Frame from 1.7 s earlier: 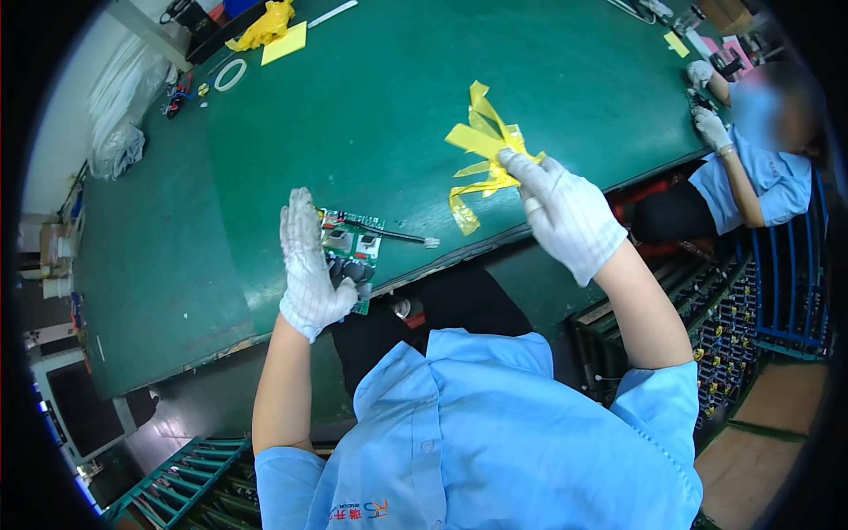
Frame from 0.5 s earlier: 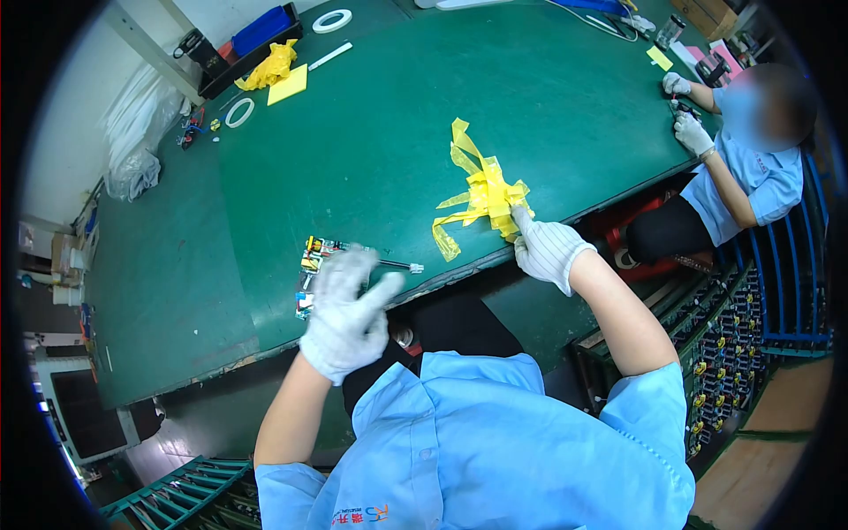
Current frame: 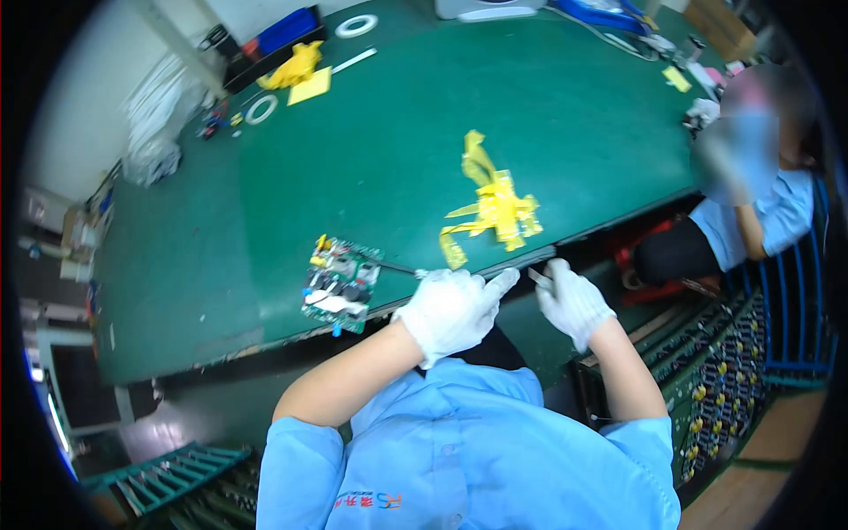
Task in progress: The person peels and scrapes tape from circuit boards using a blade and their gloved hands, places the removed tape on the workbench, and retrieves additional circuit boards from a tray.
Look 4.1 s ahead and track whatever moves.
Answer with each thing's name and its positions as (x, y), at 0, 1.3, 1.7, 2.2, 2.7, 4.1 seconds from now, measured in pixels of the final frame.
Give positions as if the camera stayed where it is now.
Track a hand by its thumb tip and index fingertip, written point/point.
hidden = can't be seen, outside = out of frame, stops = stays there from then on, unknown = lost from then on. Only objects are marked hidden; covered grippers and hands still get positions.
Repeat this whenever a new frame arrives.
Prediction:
small square green circuit board: (341, 284) (317, 321) (319, 324) (320, 325) (320, 326) (338, 304)
small metal blade: (538, 277) (344, 310) (330, 315) (329, 316) hidden (349, 276)
small yellow tape piece: hidden (304, 282) (307, 286) (310, 287) (308, 286) (337, 265)
left hand: (481, 301)/(502, 270) (284, 307)/(321, 284) (301, 313)/(321, 307) (286, 308)/(320, 291) (283, 304)/(319, 283) (315, 284)/(337, 274)
right hand: (544, 285)/(555, 272) (356, 319)/(349, 306) (344, 323)/(338, 312) (343, 325)/(327, 302) (351, 288)/(336, 267) (359, 277)/(350, 256)

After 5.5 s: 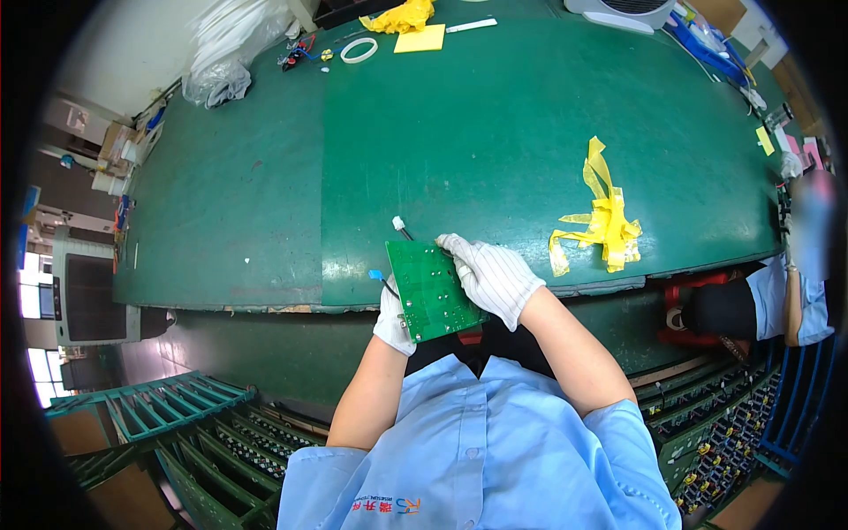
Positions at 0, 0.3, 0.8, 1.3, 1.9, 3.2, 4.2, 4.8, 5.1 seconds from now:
small square green circuit board: (435, 288) (435, 288) (419, 291) (395, 271) (758, 190) hidden (628, 318) stops
small metal blade: hidden hidden hidden (652, 293) hidden hidden (376, 478) (371, 475) hidden
small yellow tape piece: (440, 242) (464, 219) (642, 251) hidden hidden hidden hidden hidden hidden
left hand: (410, 262)/(430, 256) (393, 263)/(421, 258) (383, 274)/(408, 267) (367, 258)/(387, 246) (704, 165)/(711, 137) outside outside outside outside
right hand: (461, 260)/(446, 241) (483, 249)/(463, 222) (646, 277)/(647, 254) (652, 306)/(663, 283) (647, 367)/(649, 351) (444, 408)/(422, 396) (389, 484)/(376, 473) (387, 478)/(371, 469) (372, 463)/(351, 457)

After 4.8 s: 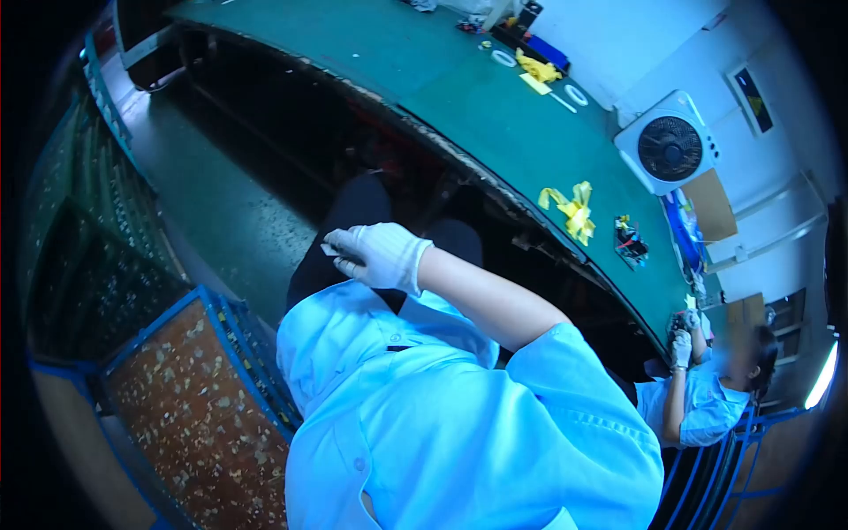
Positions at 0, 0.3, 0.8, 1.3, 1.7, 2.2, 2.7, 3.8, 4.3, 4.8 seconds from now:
long circuit board with yellow tape and capacitors: outside outside outside outside outside outside outside (213, 506) (406, 96) (553, 163)
left hand: (220, 497)/(225, 509) outside outside outside outside outside outside outside (348, 98)/(336, 108) (527, 133)/(525, 114)
right hand: (345, 264)/(334, 245) (352, 234)/(334, 214) (355, 224)/(338, 207) (360, 259)/(343, 241) (370, 277)/(354, 259) (379, 279)/(366, 260) (372, 281)/(359, 262) (422, 240)/(410, 225) (489, 261)/(483, 248) (536, 289)/(532, 280)

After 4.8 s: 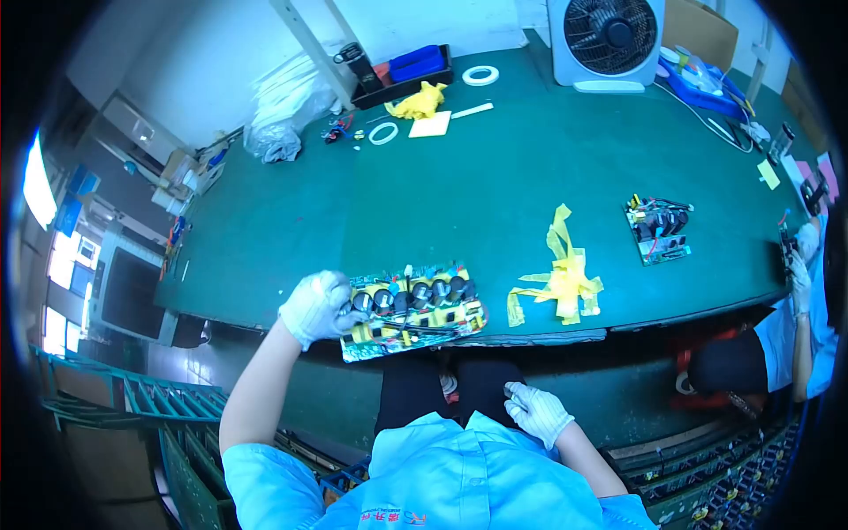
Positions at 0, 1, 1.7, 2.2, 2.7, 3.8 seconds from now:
long circuit board with yellow tape and capacitors: (408, 313) (391, 322) (394, 324) (397, 324) (396, 322) (401, 327)
small metal blade: hidden (479, 354) (450, 351) (451, 350) hidden hidden
left hand: (360, 318)/(345, 299) (419, 342)/(410, 318) (440, 306)/(432, 288) (442, 305)/(434, 290) (431, 295)/(433, 286) (368, 271)/(366, 263)
right hand: (509, 405)/(509, 387) (480, 371)/(490, 350) (458, 363)/(458, 353) (457, 364)/(460, 354) (469, 356)/(460, 331) (446, 343)/(432, 322)

